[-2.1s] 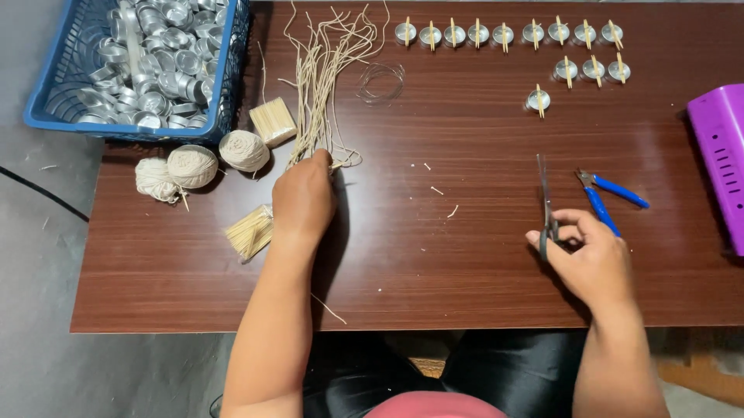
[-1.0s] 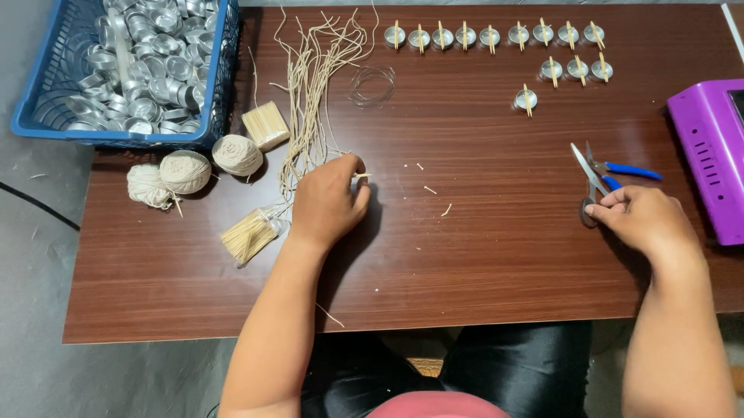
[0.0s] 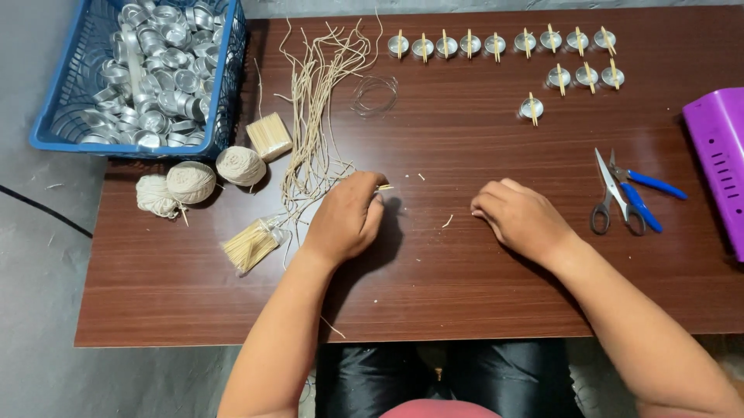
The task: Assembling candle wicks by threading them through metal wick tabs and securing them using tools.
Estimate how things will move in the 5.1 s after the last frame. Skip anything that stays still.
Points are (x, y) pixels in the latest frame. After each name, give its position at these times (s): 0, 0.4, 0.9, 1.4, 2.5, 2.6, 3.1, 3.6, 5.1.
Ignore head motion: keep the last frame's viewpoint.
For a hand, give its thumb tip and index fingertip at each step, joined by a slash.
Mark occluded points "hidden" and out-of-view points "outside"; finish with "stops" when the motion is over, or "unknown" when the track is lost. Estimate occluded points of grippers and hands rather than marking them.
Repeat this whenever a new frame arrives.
pair of wooden toothpicks: (382, 188) (394, 183) (446, 201) (448, 204) (449, 205) (453, 212) stops
short straight wick piece: (477, 211) (475, 223) (475, 223) hidden (461, 204) hidden hidden hidden hidden
left hand: (380, 198)/(385, 186) (389, 194)/(406, 186) (451, 205)/(456, 205) (448, 213)/(455, 212) (447, 217)/(449, 211) (451, 224)/(453, 217) (450, 230)/(452, 222) (448, 230)/(450, 225) (445, 220)/(448, 220)
right hand: (475, 212)/(483, 211) (493, 201)/(481, 199) (451, 194)/(448, 187) (455, 192)/(453, 199) (465, 201)/(462, 202) (462, 204)/(463, 203) (464, 206)/(462, 203) (458, 219)/(458, 201) (456, 217)/(455, 196)

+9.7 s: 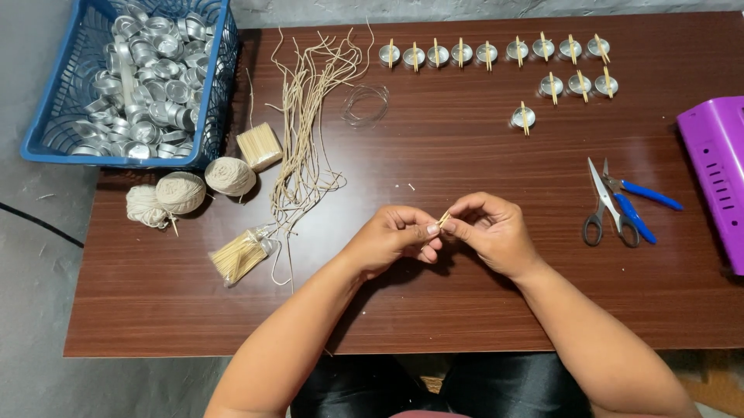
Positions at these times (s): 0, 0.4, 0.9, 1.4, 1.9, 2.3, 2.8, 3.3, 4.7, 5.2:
left hand: (437, 229)/(441, 230) (437, 228)/(440, 230) (437, 228)/(440, 230) (439, 230)/(443, 233) (441, 228)/(445, 229) (441, 226)/(446, 228) (438, 225)/(444, 228) (441, 225)/(445, 228) (443, 228)/(454, 229) (446, 241)/(449, 241)
right hand: (444, 222)/(450, 206) (443, 221)/(444, 212) (438, 230)/(436, 214) (441, 225)/(438, 224) (445, 222)/(441, 224) (449, 216)/(445, 217) (446, 218)/(442, 219) (443, 221)/(440, 224) (449, 213)/(446, 226) (449, 220)/(451, 235)

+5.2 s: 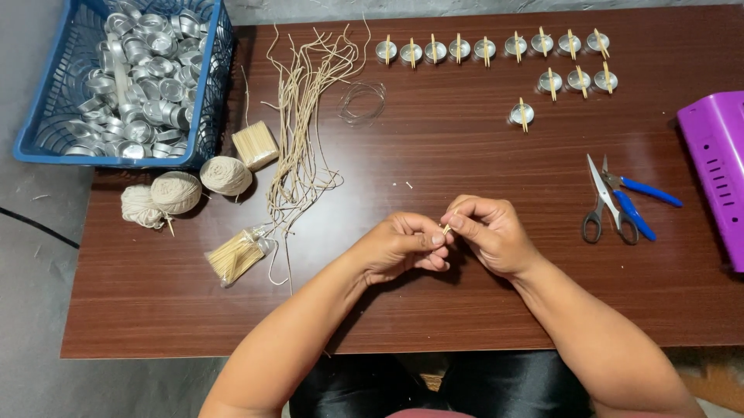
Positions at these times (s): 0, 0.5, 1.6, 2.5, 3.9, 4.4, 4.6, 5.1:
pair of wooden toothpicks: (445, 230) (446, 226) (434, 208) (419, 193) (413, 186) stops
coil of thin wire: (362, 102) (362, 102) (353, 103) (405, 142) (452, 205) (466, 217) (478, 214) (478, 216)
left hand: (444, 239)/(447, 239) (446, 232)/(448, 232) (430, 221)/(434, 222) (418, 206)/(423, 205) (413, 199)/(418, 198) stops
right hand: (447, 218)/(449, 233) (445, 215)/(448, 230) (380, 117)/(381, 120) (418, 162)/(415, 152) (480, 195)/(468, 171) (470, 216)/(462, 186) (487, 203)/(477, 177) (468, 250)/(466, 243)

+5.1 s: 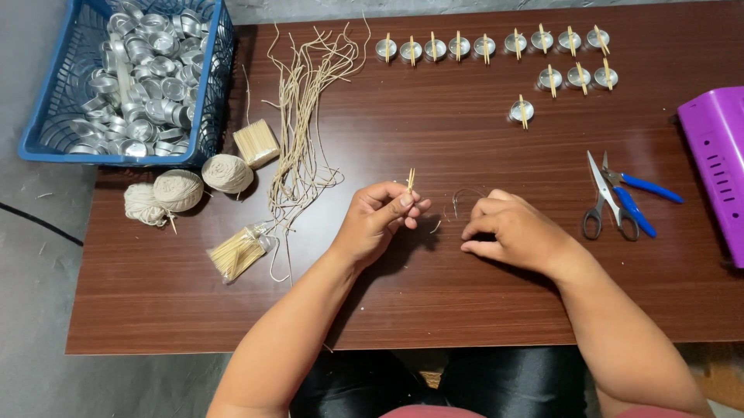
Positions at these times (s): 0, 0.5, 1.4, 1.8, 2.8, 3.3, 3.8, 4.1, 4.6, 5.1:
pair of wooden toothpicks: (410, 182) (412, 184) (442, 208) (451, 212) (457, 213) stops
coil of thin wire: (477, 212) (491, 184) (457, 224) (452, 213) (455, 219) (465, 209) stops
left hand: (411, 195)/(417, 196) (413, 202)/(413, 206) (440, 219)/(444, 219) (445, 222)/(452, 219) (443, 221)/(452, 208) (441, 223)/(456, 212) (446, 222)/(453, 218) (446, 220)/(451, 219) (445, 219)/(450, 216) (447, 222)/(457, 207)
right hand: (467, 246)/(466, 239) (510, 192)/(511, 196) (473, 208)/(463, 205) (458, 216)/(458, 212) (460, 213)/(455, 203) (459, 217)/(452, 203) (458, 225)/(451, 211) (458, 223)/(453, 214) (463, 220)/(455, 213) (462, 217)/(460, 215)

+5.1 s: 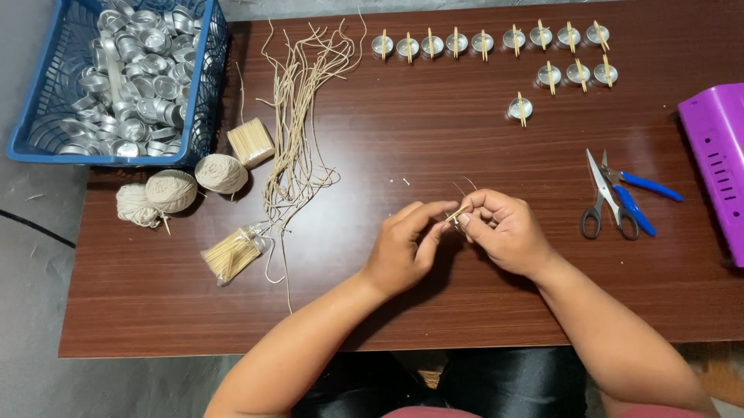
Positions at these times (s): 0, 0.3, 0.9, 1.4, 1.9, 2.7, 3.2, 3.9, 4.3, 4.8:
pair of wooden toothpicks: (456, 215) (451, 211) (445, 208) (449, 213) (453, 216) (457, 223) (454, 222) (455, 224) stops
coil of thin wire: (463, 209) (459, 209) (454, 209) (453, 211) (452, 212) (450, 220) stops
left hand: (445, 223)/(454, 208) (443, 219)/(451, 209) (438, 214)/(445, 207) (441, 218)/(448, 210) (442, 222)/(448, 214) (448, 229)/(451, 220) (446, 227)/(450, 227) (447, 230)/(451, 233) stops
right hand: (460, 217)/(458, 215) (456, 217)/(453, 213) (459, 215)/(457, 211) (458, 218)/(458, 211) (455, 222)/(455, 217) (456, 229)/(454, 223) (452, 225)/(447, 219) (454, 229)/(450, 225) (456, 234)/(452, 230) (456, 235)/(455, 226)

